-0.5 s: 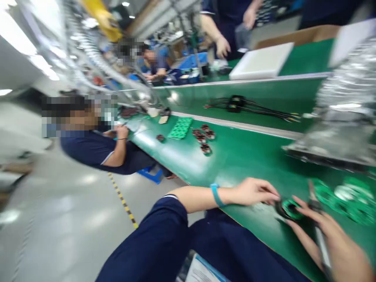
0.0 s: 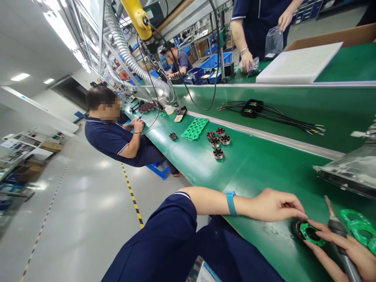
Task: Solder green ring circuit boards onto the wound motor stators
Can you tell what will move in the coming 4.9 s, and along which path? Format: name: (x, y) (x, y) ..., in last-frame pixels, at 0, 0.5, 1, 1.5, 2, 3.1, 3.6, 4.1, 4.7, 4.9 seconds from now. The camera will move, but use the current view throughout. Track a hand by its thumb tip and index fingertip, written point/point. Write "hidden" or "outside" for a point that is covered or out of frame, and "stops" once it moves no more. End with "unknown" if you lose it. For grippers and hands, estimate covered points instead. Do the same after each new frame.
soldering iron: outside outside outside outside outside (346, 252) (349, 254) (347, 263) (351, 261) (357, 265)
stator with green ring board: (308, 232) (308, 231) (314, 228) (313, 229) (313, 229) (314, 229) (316, 229) (317, 233) (313, 230) (314, 229)
left hand: (314, 224)/(304, 218) (304, 222)/(310, 227) (308, 218)/(306, 217) (303, 216)/(302, 221) (303, 216)/(302, 221) (313, 221)/(297, 220) (306, 220)/(299, 219) (302, 236)/(323, 230) (319, 247)/(320, 227) (315, 247)/(321, 223)

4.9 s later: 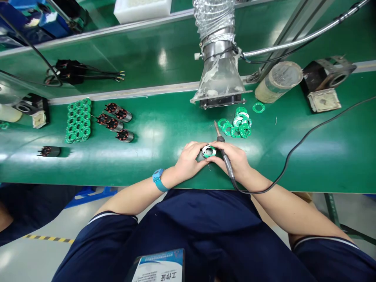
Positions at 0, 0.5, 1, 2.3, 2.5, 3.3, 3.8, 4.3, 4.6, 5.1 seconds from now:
soldering iron: (226, 157) (225, 156) (240, 168) (245, 169) (244, 167) (223, 155) stops
left hand: (212, 162)/(209, 145) (203, 156)/(202, 157) (204, 153)/(199, 153) (203, 152)/(199, 152) (204, 152)/(199, 152) (203, 153)/(199, 155) (203, 154)/(198, 154) (199, 157)/(206, 148) (199, 159)/(206, 145) (202, 162)/(206, 162)
right hand: (208, 160)/(210, 146) (207, 163)/(210, 144) (226, 174)/(229, 142) (227, 164)/(222, 150) (223, 164)/(219, 144) (209, 157)/(205, 146) (209, 157)/(206, 146) (208, 156)/(208, 144) (208, 157)/(211, 143) (208, 157)/(207, 143)

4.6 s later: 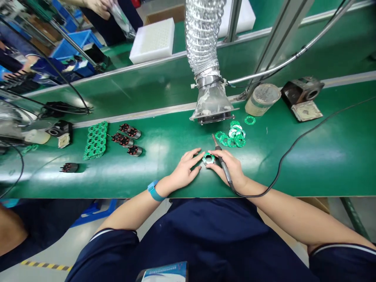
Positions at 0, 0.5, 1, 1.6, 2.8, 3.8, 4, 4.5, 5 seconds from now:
soldering iron: (223, 163) (222, 163) (218, 169) (232, 167) (235, 165) (222, 162) (221, 162) (257, 150) (260, 147)
stator with green ring board: (208, 159) (202, 162) (193, 165) (197, 158) (195, 158) (198, 167) (205, 168) (206, 146) (165, 96)
left hand: (201, 168)/(206, 155) (204, 170)/(207, 170) (207, 160)/(201, 162) (203, 158)/(200, 160) (203, 158)/(201, 160) (203, 164)/(205, 165) (206, 171)/(206, 159) (205, 149)/(199, 143) (172, 105)/(163, 103)
right hand: (208, 166)/(210, 153) (209, 166)/(207, 153) (208, 167)/(203, 158) (222, 173)/(221, 146) (220, 167)/(216, 150) (207, 163)/(206, 151) (206, 163)/(206, 151) (245, 149)/(242, 141) (239, 150)/(244, 139)

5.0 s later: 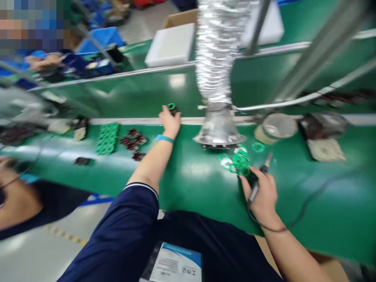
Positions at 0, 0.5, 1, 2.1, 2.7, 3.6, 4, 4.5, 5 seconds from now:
soldering iron: (259, 180) (237, 187) (229, 182) (250, 209) (249, 209) (250, 203) (250, 191) (230, 185) (232, 189)
stator with green ring board: (172, 109) (152, 122) stops
wound motor stator: (139, 157) (137, 159) (179, 177) (206, 180) (207, 181) (208, 181) (216, 188) (211, 183) (209, 185)
green ring circuit board: (244, 172) (221, 185) (220, 182) (221, 181) (221, 181) (221, 181) (233, 185) (218, 184) (220, 184)
left hand: (178, 116)/(170, 112) (147, 160)/(121, 158) (184, 183)/(181, 173) (209, 189)/(212, 178) (210, 190)/(213, 179) (211, 189)/(215, 178) (217, 197)/(220, 185) (218, 197)/(214, 177) (218, 194)/(214, 181)
right hand: (237, 177)/(245, 168) (221, 190)/(223, 180) (218, 186)/(218, 178) (238, 200)/(234, 195) (235, 200)/(231, 196) (241, 203)/(242, 187) (235, 189)/(241, 183) (218, 186)/(216, 179) (218, 190)/(220, 183)

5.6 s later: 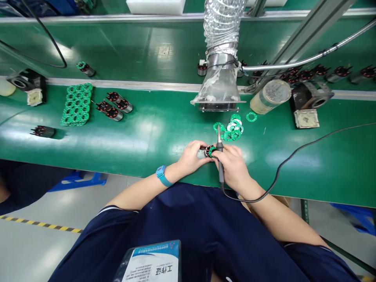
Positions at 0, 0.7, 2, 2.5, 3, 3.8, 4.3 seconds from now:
soldering iron: (220, 157) (224, 155) (326, 129) (322, 113) stops
wound motor stator: (204, 153) (207, 153) (211, 158) stops
wound motor stator: hidden hidden (168, 65) (168, 65) (168, 65) (156, 67) (138, 64)
pair of wound motor stators: hidden hidden (185, 68) (185, 68) (185, 68) (166, 71) (160, 72)
left hand: (214, 161)/(207, 148) (214, 161)/(209, 149) (172, 121)/(168, 123) unknown
right hand: (214, 159)/(210, 156) (214, 158)/(213, 152) (343, 108)/(340, 115) (284, 124)/(276, 125) (192, 97)/(190, 93) (167, 76)/(168, 69) (160, 73)/(162, 73)

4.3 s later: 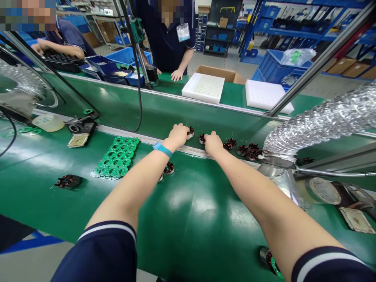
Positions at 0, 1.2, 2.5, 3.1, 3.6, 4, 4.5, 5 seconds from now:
pair of wound motor stators: (204, 139) (189, 189) stops
wound motor stator: hidden (212, 142) (192, 148) (186, 153) (174, 149) stops
bunch of wound motor stators: hidden hidden (209, 142) (201, 142) (202, 152) (214, 179) (217, 182) (217, 182)
wound motor stator: hidden hidden hidden hidden hidden (213, 145) (198, 142) (203, 137)
wound motor stator: hidden hidden hidden hidden (234, 148) (234, 148) (225, 144) (218, 142)
left hand: (188, 138)/(189, 136) (207, 153)/(212, 143) (192, 161)/(193, 157) (187, 166)/(188, 161) (184, 160)/(180, 156) (205, 152)/(199, 145) (201, 137)/(198, 136) (201, 142)/(205, 137)
right hand: (206, 142)/(205, 140) (222, 156)/(217, 148) (214, 150)/(209, 143) (205, 149)/(200, 142) (209, 163)/(203, 154) (223, 195)/(213, 184) (226, 149)/(228, 143) (217, 150)/(218, 144)

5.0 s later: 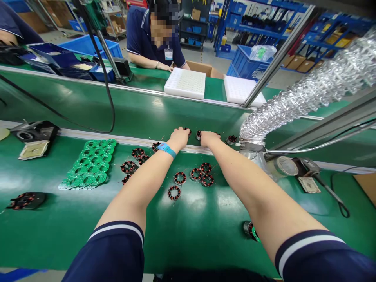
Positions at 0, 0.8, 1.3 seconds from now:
wound motor stator: (186, 132) (180, 155) hidden
wound motor stator: (200, 136) (190, 147) (200, 154)
left hand: (185, 138)/(188, 133) (175, 159)/(178, 158) (216, 142)/(213, 131)
right hand: (200, 144)/(201, 138) (191, 150)/(191, 147) (240, 259)/(230, 244)

